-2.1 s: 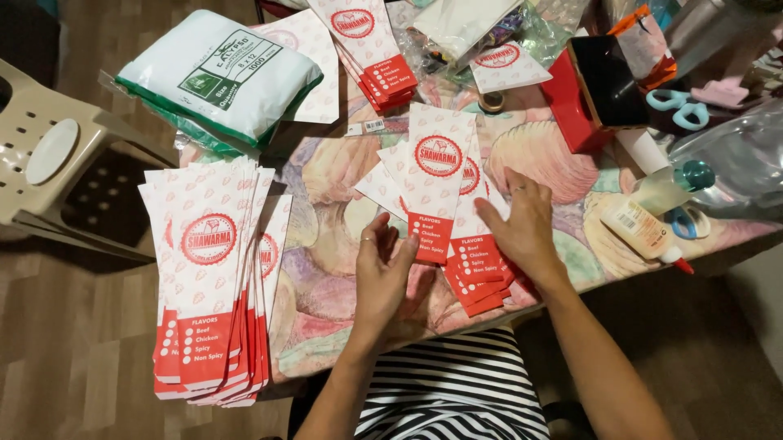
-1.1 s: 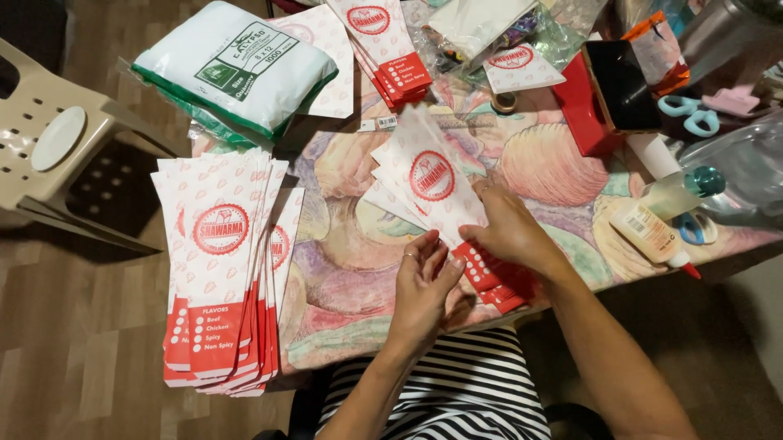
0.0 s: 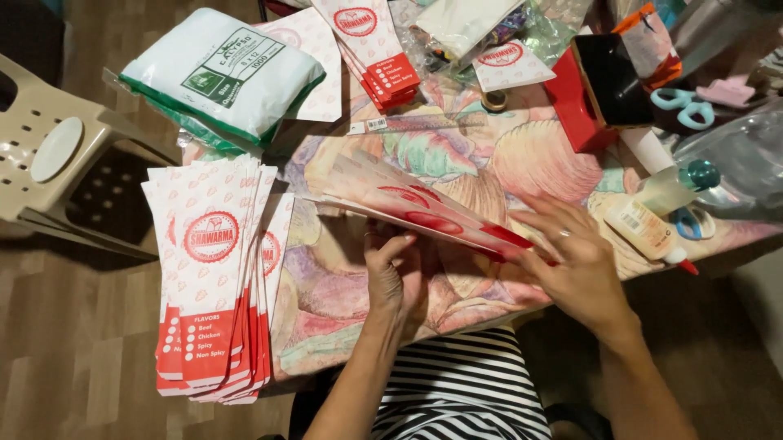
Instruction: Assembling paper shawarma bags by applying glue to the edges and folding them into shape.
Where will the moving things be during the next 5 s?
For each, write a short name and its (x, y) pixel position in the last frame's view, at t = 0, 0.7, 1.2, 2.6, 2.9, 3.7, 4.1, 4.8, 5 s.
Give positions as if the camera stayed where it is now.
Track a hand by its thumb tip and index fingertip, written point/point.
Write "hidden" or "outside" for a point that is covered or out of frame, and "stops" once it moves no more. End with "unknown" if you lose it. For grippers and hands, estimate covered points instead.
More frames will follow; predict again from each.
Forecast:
bunch of red and white shawarma bags: (422, 213) (447, 236) (445, 267) (448, 263) stops
left hand: (422, 235)/(390, 219) (367, 250)/(311, 212) (376, 270)/(354, 217) (383, 272)/(363, 212) (389, 268)/(363, 213) (381, 274)/(364, 215) (376, 276)/(356, 215) (381, 275)/(363, 218) (380, 278)/(363, 219)
right hand: (513, 249)/(511, 215) (515, 252)/(529, 225) (574, 262)/(575, 234) (561, 283)/(563, 258) (563, 269)/(564, 249) (545, 281)/(554, 261) (529, 288)/(554, 254) (571, 254)/(575, 247) (560, 262)/(561, 260)

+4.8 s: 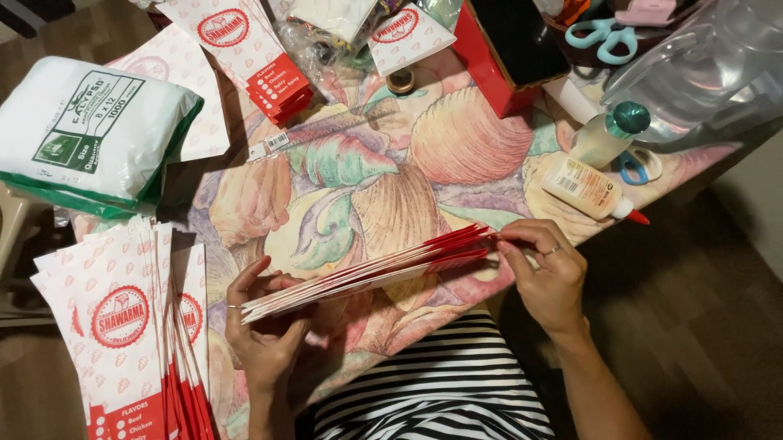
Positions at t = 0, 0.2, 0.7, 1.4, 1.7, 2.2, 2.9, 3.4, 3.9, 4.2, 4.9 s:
bunch of red and white shawarma bags: (369, 274) (371, 278) (369, 279) (371, 276) (370, 276) (368, 281) (369, 280) (370, 288) (371, 284) (373, 295) outside
left hand: (303, 313)/(266, 259) (303, 317)/(265, 260) (308, 312)/(266, 261) (308, 310)/(268, 259) (310, 307)/(265, 259) (309, 305)/(264, 260) (309, 303)/(267, 261) (303, 317)/(273, 267) (299, 317)/(283, 272) (307, 325)/(277, 282) outside
right hand: (501, 240)/(502, 233) (493, 250)/(491, 249) (478, 250)/(480, 237) (477, 248)/(487, 230) (471, 252)/(467, 242) (490, 262)/(488, 238) (482, 235)/(471, 214) (465, 278)/(459, 247) (475, 280)/(472, 250) (492, 285)/(501, 265) outside/(585, 439)

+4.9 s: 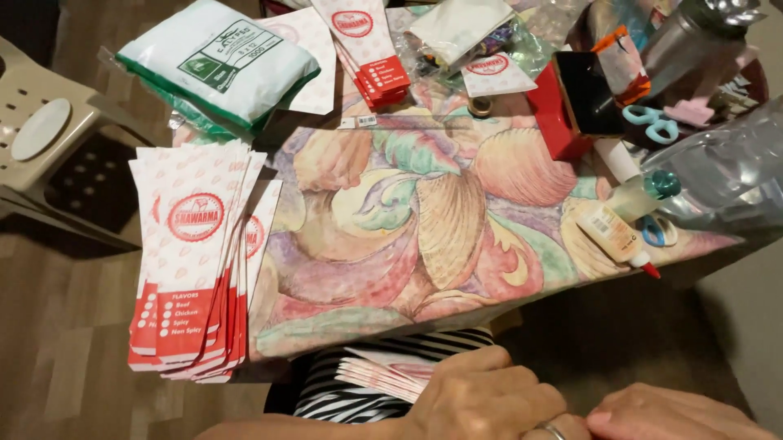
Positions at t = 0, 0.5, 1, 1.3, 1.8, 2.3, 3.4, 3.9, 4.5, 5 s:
bunch of red and white shawarma bags: (398, 376) (505, 414) (460, 421) (446, 383) (497, 361) (413, 264) (396, 105) (380, 39) (390, 68) (390, 68)
red and white shawarma bag: (191, 242) (191, 242) (191, 242) (191, 242) (191, 242) (191, 242) (191, 242) (214, 240) (356, 236) (421, 227)
left hand: (565, 411)/(536, 426) (532, 391)/(522, 378) (517, 388)/(532, 383) (447, 302)/(454, 294) (496, 389)/(484, 285) (348, 265)/(329, 226) (183, 270)/(170, 251) (241, 289)/(204, 251) (365, 281)/(323, 247) (367, 324)/(372, 277)
right hand: outside/(589, 432) (648, 393)/(627, 364) (546, 403)/(546, 399) (595, 321)/(597, 323) (560, 322)/(554, 282) (502, 264)/(499, 247) (485, 128)/(490, 111) (414, 62)/(423, 52) (355, 300)/(343, 267) (436, 273)/(429, 242)

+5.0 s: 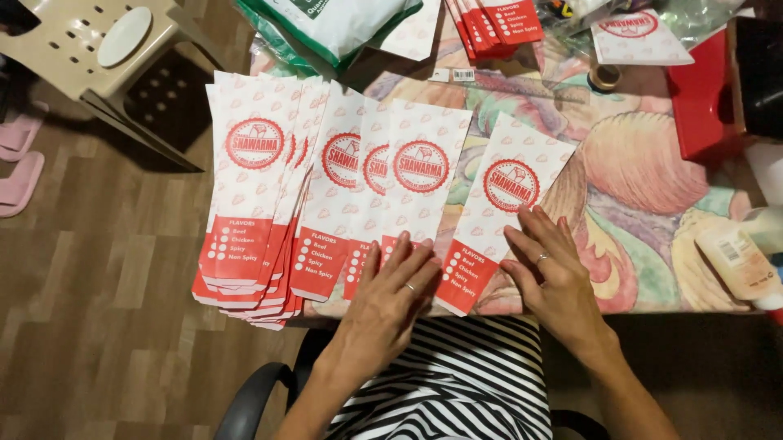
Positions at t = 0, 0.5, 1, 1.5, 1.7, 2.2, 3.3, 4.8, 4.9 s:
red and white shawarma bag: (502, 210) (517, 192) (519, 196) (521, 201) (522, 200) (520, 200) (637, 199) (649, 201) (649, 201)
red and white shawarma bag: (414, 196) (417, 196) (417, 196) (417, 196) (417, 196) (417, 196) (457, 198) (517, 204) (516, 204)
left hand: (424, 304)/(440, 257) (515, 294)/(509, 250) (514, 317)/(519, 288) (520, 315)/(514, 304) (519, 308)/(514, 297) (517, 300)/(513, 283) (513, 320)/(488, 258) (517, 307)/(514, 303) (520, 305)/(514, 301)
right hand: (507, 264)/(509, 229) (527, 301)/(526, 275) (524, 322)/(529, 296) (541, 319)/(539, 300) (542, 310)/(540, 301) (530, 301)/(541, 289) (640, 295)/(641, 268) (539, 310)/(542, 306) (536, 308)/(543, 301)

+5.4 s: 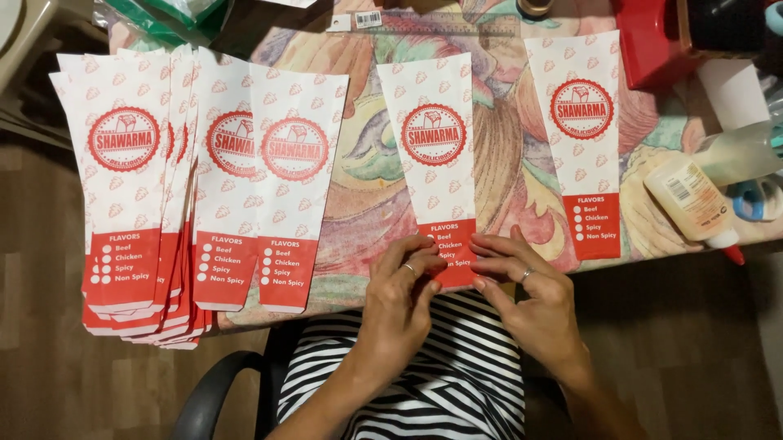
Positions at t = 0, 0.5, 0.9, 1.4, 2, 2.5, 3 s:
red and white shawarma bag: (437, 169) (448, 161) (503, 151) (529, 147) stops
red and white shawarma bag: (291, 186) (291, 186) (291, 186) (291, 186) (291, 186) (350, 177) (404, 169)
red and white shawarma bag: (231, 181) (231, 181) (231, 181) (231, 181) (231, 181) (266, 176) (326, 170)
left hand: (438, 280)/(444, 262) (467, 275)/(483, 236) (535, 269)/(553, 235) (541, 265)/(560, 236) (520, 266)/(536, 225) (325, 281)/(340, 197) (384, 261)/(390, 236)
right hand: (475, 276)/(471, 266) (599, 244)/(602, 218) (592, 246)/(600, 219) (593, 246)/(602, 217) (601, 252)/(615, 220) (498, 266)/(499, 240) (408, 307)/(405, 265)

